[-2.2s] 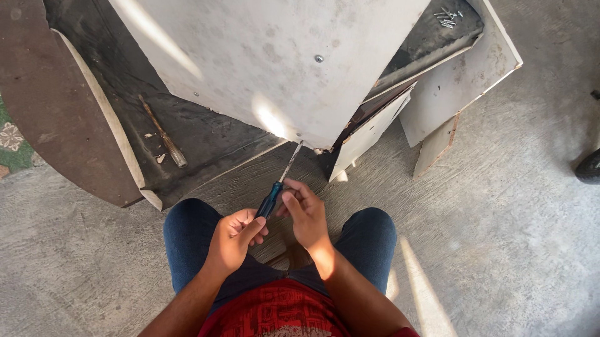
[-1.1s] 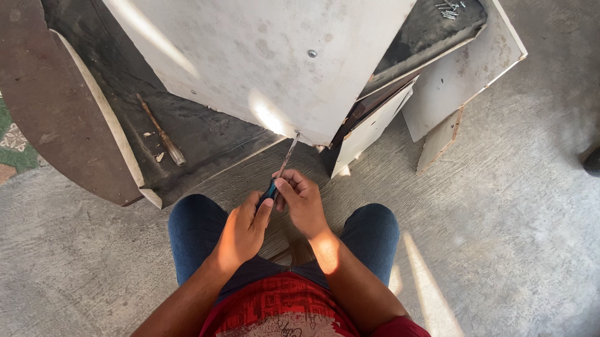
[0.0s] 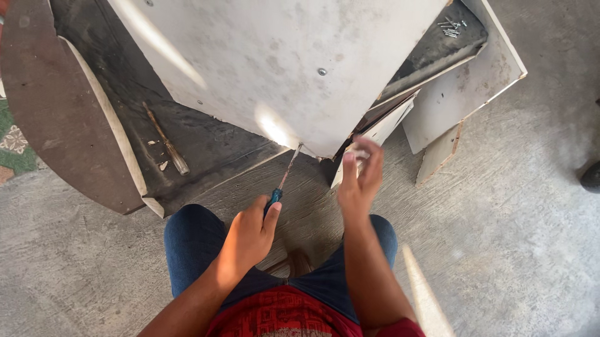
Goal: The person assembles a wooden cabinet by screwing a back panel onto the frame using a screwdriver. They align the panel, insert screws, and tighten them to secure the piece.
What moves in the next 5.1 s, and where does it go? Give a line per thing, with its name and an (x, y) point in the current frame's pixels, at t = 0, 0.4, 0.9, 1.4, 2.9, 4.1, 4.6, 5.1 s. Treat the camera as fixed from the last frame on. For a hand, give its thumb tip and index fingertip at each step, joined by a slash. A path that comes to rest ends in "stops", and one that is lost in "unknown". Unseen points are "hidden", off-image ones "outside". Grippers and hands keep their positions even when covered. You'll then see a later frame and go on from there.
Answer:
left hand: (275, 207)/(275, 215) (263, 194)/(274, 212) (264, 191)/(272, 207) (259, 189)/(278, 210) (271, 214)/(269, 226) (266, 205)/(269, 220) stops
right hand: (345, 154)/(350, 143) (330, 127)/(368, 90) (330, 139)/(349, 117) (274, 194)/(266, 199) (277, 191)/(277, 200) (280, 189)/(270, 197) stops

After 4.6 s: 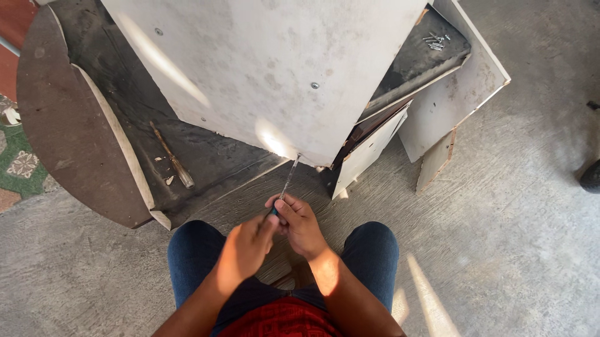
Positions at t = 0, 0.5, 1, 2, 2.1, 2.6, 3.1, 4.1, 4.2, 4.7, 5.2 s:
left hand: (269, 218)/(272, 234) (269, 215)/(274, 228) (267, 211)/(279, 228) (262, 214)/(272, 239) (259, 211)/(269, 238) (267, 212)/(277, 238) (268, 216)/(276, 237) (274, 228)/(264, 243) (273, 223)/(271, 244) (274, 221)/(268, 239) (270, 228)/(264, 237)

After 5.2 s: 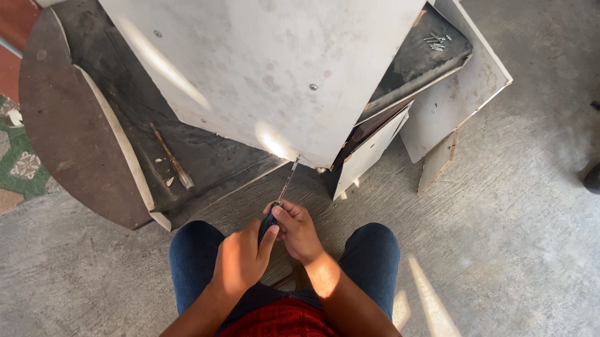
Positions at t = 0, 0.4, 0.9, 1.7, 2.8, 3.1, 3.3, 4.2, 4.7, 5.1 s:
left hand: (272, 229)/(266, 238) (267, 222)/(268, 241) (262, 213)/(275, 236) (275, 230)/(263, 242) (269, 224)/(265, 240) (263, 220)/(267, 245) (248, 209)/(247, 237) (271, 223)/(278, 241) (276, 222)/(283, 231) (268, 215)/(275, 242)
right hand: (277, 207)/(268, 213) (278, 207)/(273, 215) (276, 207)/(266, 213) (274, 206)/(268, 212) (278, 201)/(269, 208) (279, 199)/(268, 207) (295, 180)/(272, 179) (277, 204)/(269, 209) (284, 205)/(271, 207) (283, 205)/(270, 207)

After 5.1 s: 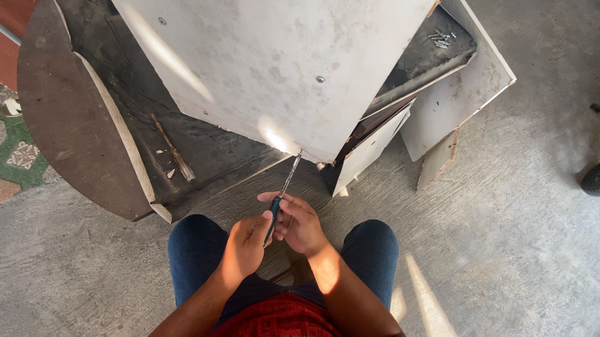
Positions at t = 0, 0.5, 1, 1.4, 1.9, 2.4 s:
left hand: (268, 211)/(275, 238) (270, 214)/(275, 238) (273, 216)/(279, 230) (277, 218)/(275, 241) (275, 231)/(261, 236) (274, 227)/(265, 237)
right hand: (283, 201)/(270, 203) (278, 198)/(268, 203) (279, 200)/(270, 207) (281, 199)/(269, 203) (272, 197)/(271, 206) (270, 198)/(268, 205)

